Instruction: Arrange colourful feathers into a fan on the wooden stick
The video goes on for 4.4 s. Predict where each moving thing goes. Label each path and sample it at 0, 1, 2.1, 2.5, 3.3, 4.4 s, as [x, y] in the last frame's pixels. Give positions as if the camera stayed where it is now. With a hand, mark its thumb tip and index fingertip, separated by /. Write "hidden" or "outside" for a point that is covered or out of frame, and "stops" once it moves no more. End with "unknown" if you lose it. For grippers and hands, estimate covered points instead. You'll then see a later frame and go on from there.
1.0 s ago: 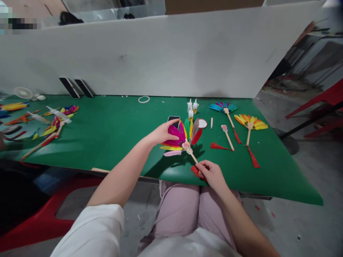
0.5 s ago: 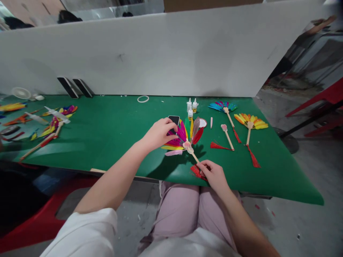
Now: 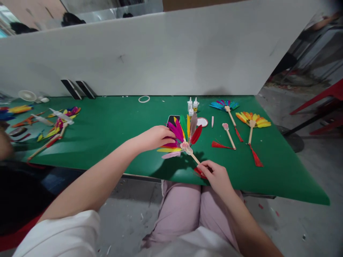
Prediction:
multicoloured feather fan with wooden handle and red tassel: [184, 143] [182, 144] [183, 143] [182, 144] [184, 143] [198, 127]
left hand: [175, 140]/[177, 142] [174, 141]/[175, 144] [172, 131]/[172, 127] [172, 127]/[173, 125] [175, 130]/[175, 123] [203, 133]/[203, 133]
right hand: [199, 165]/[199, 169] [197, 166]/[196, 170] [197, 166]/[197, 170] [197, 166]/[196, 170] [197, 166]/[197, 170] [208, 130]/[207, 133]

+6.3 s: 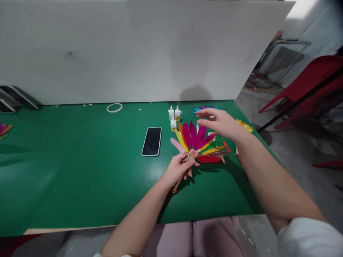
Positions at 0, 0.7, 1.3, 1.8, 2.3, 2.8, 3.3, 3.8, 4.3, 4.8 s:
multicoloured feather fan with wooden handle and red tassel: [193, 150] [195, 154] [195, 155] [195, 155] [195, 154] [192, 151] [180, 145] [181, 163] [180, 171] [180, 170]
left hand: [196, 160]/[196, 157] [195, 158]/[197, 159] [195, 159]/[198, 160] [195, 159]/[198, 160] [195, 158]/[197, 160] [193, 156]/[194, 157] [183, 149]/[184, 149] [140, 149]/[151, 146] [167, 155]/[166, 156] [162, 144]/[162, 141]
right hand: [201, 123]/[198, 115] [192, 142]/[205, 138] [192, 142]/[200, 142] [191, 142]/[196, 143] [192, 143]/[194, 143] [199, 137]/[200, 138] [214, 143]/[212, 144] [185, 195]/[186, 197] [187, 204]/[189, 205] [187, 203]/[189, 203]

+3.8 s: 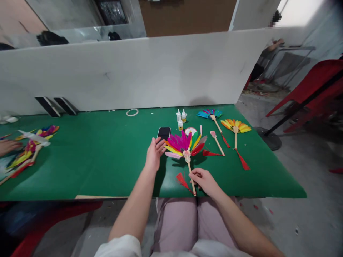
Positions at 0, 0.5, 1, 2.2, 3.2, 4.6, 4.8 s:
left hand: [156, 139]/[163, 138] [176, 145]/[174, 147] [172, 136]/[172, 136] [179, 143]/[177, 137] [186, 140]/[182, 140] [184, 137]/[181, 139] [179, 131]/[178, 133]

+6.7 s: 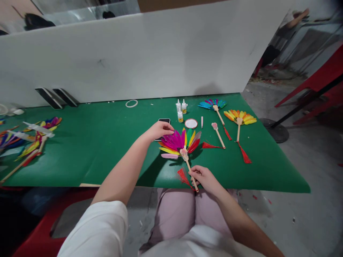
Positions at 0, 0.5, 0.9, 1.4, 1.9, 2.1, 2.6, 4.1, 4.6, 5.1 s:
multicoloured feather fan with wooden handle and red tassel: [183, 149] [183, 149] [182, 149] [182, 150] [182, 150] [182, 150] [181, 149] [184, 152] [187, 157] [187, 157]
left hand: [174, 133]/[174, 131] [176, 131]/[173, 134] [176, 132]/[173, 133] [174, 130]/[172, 132] [177, 131]/[173, 135] [177, 133]/[173, 134] [175, 136]/[175, 129] [178, 140]/[181, 132] [181, 148]/[183, 140] [181, 149]/[184, 141]
right hand: [189, 172]/[190, 174] [189, 172]/[190, 174] [189, 172]/[190, 174] [189, 172]/[190, 174] [189, 173]/[190, 175] [189, 173]/[190, 175] [188, 173]/[189, 175] [189, 164]/[188, 164] [188, 159]/[187, 162] [188, 159]/[186, 161]

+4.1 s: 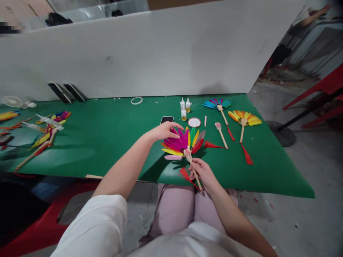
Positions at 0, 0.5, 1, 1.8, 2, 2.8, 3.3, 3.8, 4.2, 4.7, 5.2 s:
multicoloured feather fan with wooden handle and red tassel: [186, 149] [189, 155] [189, 155] [189, 155] [189, 155] [189, 156] [189, 155] [190, 155] [190, 154] [190, 154] [195, 142]
left hand: [180, 138]/[184, 130] [183, 145]/[186, 138] [184, 146]/[187, 139] [183, 145]/[183, 141] [183, 146]/[183, 139] [186, 148]/[184, 134] [181, 150]/[180, 135] [182, 150]/[182, 134] [181, 144]/[179, 133] [183, 140]/[182, 135] [173, 127]/[164, 119]
right hand: [191, 162]/[190, 161] [190, 156]/[188, 159] [190, 157]/[188, 159] [191, 157]/[189, 158] [190, 157]/[189, 158] [190, 158]/[189, 159] [191, 157]/[189, 158] [191, 157]/[189, 158] [191, 157]/[190, 158] [191, 155]/[190, 158] [196, 143]/[195, 146]

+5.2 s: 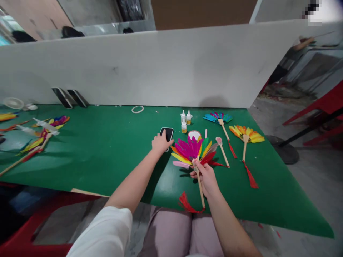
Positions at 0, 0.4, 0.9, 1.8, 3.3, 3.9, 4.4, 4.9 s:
multicoloured feather fan with wooden handle and red tassel: [195, 159] [195, 160] [194, 162] [196, 163] [199, 151] [190, 184] [182, 186] [185, 188]
left hand: [173, 140]/[164, 130] [173, 138]/[164, 129] [164, 153]/[159, 141] [164, 157]/[162, 146] [176, 169]/[185, 166] [133, 171]/[152, 163] [152, 158]/[174, 151] [165, 156]/[172, 149]
right hand: [196, 160]/[194, 163] [197, 162]/[195, 163] [195, 163]/[194, 164] [195, 163]/[196, 167] [199, 153]/[197, 153] [193, 196]/[196, 190] [190, 199]/[188, 194] [191, 199]/[190, 194]

